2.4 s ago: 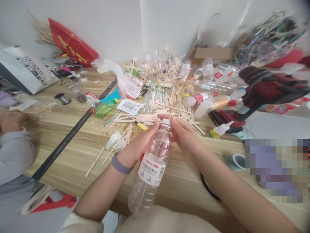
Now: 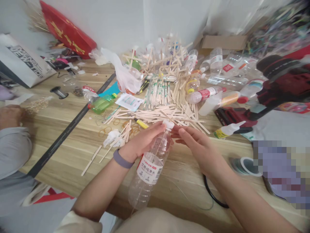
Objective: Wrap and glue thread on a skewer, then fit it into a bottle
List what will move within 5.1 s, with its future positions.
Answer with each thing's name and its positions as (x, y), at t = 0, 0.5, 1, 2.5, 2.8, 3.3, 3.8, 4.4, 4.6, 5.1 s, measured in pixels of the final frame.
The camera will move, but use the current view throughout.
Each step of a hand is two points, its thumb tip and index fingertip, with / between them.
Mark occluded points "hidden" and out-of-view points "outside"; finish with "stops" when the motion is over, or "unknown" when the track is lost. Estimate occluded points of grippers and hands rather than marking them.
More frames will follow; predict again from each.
clear plastic bottle with white cap and skewer rotor: (150, 167) (148, 171) (139, 180) (147, 177) (147, 179) (145, 180) (145, 180) (145, 178) stops
black scissors: (211, 192) (211, 192) (211, 192) (211, 192) (211, 192) (209, 179) (226, 181) (212, 180) (212, 175) (227, 188)
left hand: (168, 125)/(171, 129) (170, 127)/(176, 140) (165, 142)/(174, 152) (177, 141)/(181, 149) (176, 140)/(178, 150) (175, 142)/(179, 142) (174, 141)/(179, 141) (175, 145)/(176, 150) stops
right hand: (177, 126)/(170, 126) (171, 122)/(161, 126) (176, 125)/(156, 129) (178, 129)/(171, 133) (176, 136)/(173, 145) (206, 168)/(204, 169) (225, 183)/(219, 167) (214, 172)/(203, 157) (213, 176)/(203, 153) (205, 162)/(198, 150)

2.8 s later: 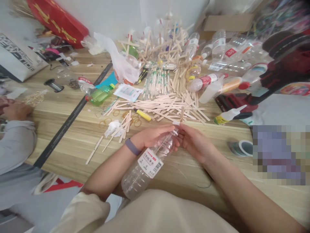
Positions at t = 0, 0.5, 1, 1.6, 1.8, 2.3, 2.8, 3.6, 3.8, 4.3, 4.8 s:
black scissors: (209, 175) (209, 160) (224, 163) (213, 161) (213, 156) (228, 167) (214, 154) (192, 152) (190, 156) (190, 157) (185, 155)
left hand: (177, 127)/(179, 136) (176, 129)/(180, 130) (175, 128)/(180, 129) (177, 132)/(177, 136) (176, 132)/(177, 136) (176, 132)/(177, 137) (177, 132)/(176, 140) (179, 137)/(179, 140) (180, 139)/(179, 138) (182, 142)/(177, 141) (179, 142)/(177, 142)
right hand: (177, 122)/(174, 132) (206, 152)/(204, 153) (224, 165)/(219, 151) (214, 154)/(203, 142) (213, 157)/(204, 138) (206, 146)/(199, 136) (194, 146)/(187, 141) (190, 151)/(181, 136) (196, 155)/(180, 132) (201, 160)/(182, 132) (193, 153)/(192, 127)

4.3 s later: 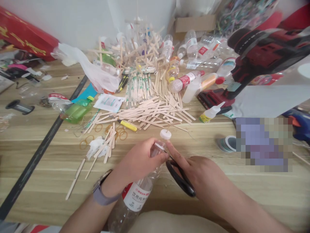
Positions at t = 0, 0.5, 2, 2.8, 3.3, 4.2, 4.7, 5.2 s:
black scissors: (177, 173) (168, 177) (171, 179) (166, 175) (171, 173) (173, 175) (164, 178) (166, 177)
left hand: (168, 153)/(165, 151) (166, 153)/(164, 152) (172, 158)/(166, 153) (169, 155)/(165, 152) (166, 147)/(169, 144) (162, 145)/(164, 151) (165, 151)/(165, 150) unknown
right hand: (191, 169)/(167, 142) (182, 164)/(173, 139) (182, 164)/(170, 139) (175, 161)/(167, 137) (180, 160)/(170, 135) (183, 167)/(172, 139) (180, 166)/(172, 140) (179, 161)/(174, 138)

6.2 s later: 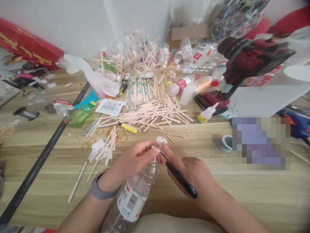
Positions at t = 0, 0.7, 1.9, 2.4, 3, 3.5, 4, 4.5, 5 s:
black scissors: (178, 176) (169, 179) (174, 177) (193, 181) (180, 181) (178, 184) (176, 184) (174, 179) (173, 182)
right hand: (174, 163)/(164, 138) (176, 165)/(169, 140) (179, 169)/(167, 139) (177, 163)/(170, 140) (178, 166)/(166, 140) (178, 169)/(171, 141) (182, 171)/(169, 141) (181, 175)/(167, 143) (180, 173)/(168, 142)

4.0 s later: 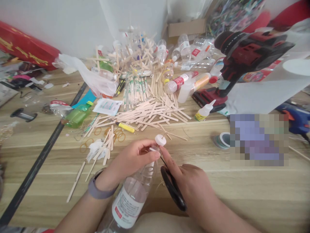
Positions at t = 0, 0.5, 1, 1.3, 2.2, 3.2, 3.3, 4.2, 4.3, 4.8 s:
clear plastic bottle with white cap and skewer rotor: (129, 203) (129, 202) (129, 203) (126, 208) (130, 202) (130, 200) (130, 201) (132, 198) (132, 198) (130, 203)
black scissors: (171, 183) (170, 178) (168, 181) (173, 183) (166, 177) (169, 182) (172, 185) (171, 183) (173, 184) (171, 188)
left hand: (161, 153)/(164, 149) (158, 148)/(163, 144) (161, 152)/(161, 147) (161, 152)/(160, 151) (158, 153)/(160, 146) (155, 144)/(157, 145) (155, 144)/(157, 145) (155, 145)/(156, 146) (155, 146)/(155, 146) (162, 154)/(160, 148)
right hand: (178, 170)/(164, 139) (178, 174)/(163, 141) (177, 172)/(163, 141) (177, 173)/(161, 143) (174, 168)/(168, 142) (175, 167)/(168, 140) (175, 169)/(167, 140) (173, 163)/(164, 139) (171, 163)/(162, 140) (172, 169)/(159, 145)

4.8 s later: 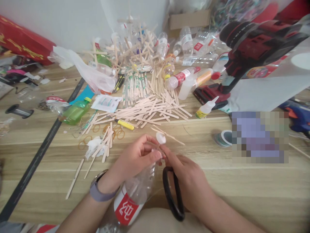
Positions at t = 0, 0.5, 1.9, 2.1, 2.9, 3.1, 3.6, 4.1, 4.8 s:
clear plastic bottle with white cap and skewer rotor: (130, 202) (130, 198) (129, 203) (129, 203) (127, 206) (126, 207) (127, 206) (126, 207) (124, 212)
black scissors: (171, 186) (167, 188) (169, 189) (170, 186) (178, 184) (181, 180) (175, 184) (174, 184) (173, 189)
left hand: (163, 152)/(160, 146) (159, 145)/(158, 145) (160, 145)/(158, 146) (161, 146)/(159, 147) (162, 155)/(159, 152) (163, 159)/(160, 154) (159, 151)/(154, 150) (160, 151)/(154, 149) (160, 152)/(157, 154)
right hand: (172, 168)/(160, 143) (172, 171)/(159, 141) (172, 172)/(159, 146) (172, 170)/(159, 146) (172, 169)/(157, 152) (171, 166)/(158, 154) (170, 173)/(158, 153) (168, 173)/(157, 150) (172, 172)/(158, 156)

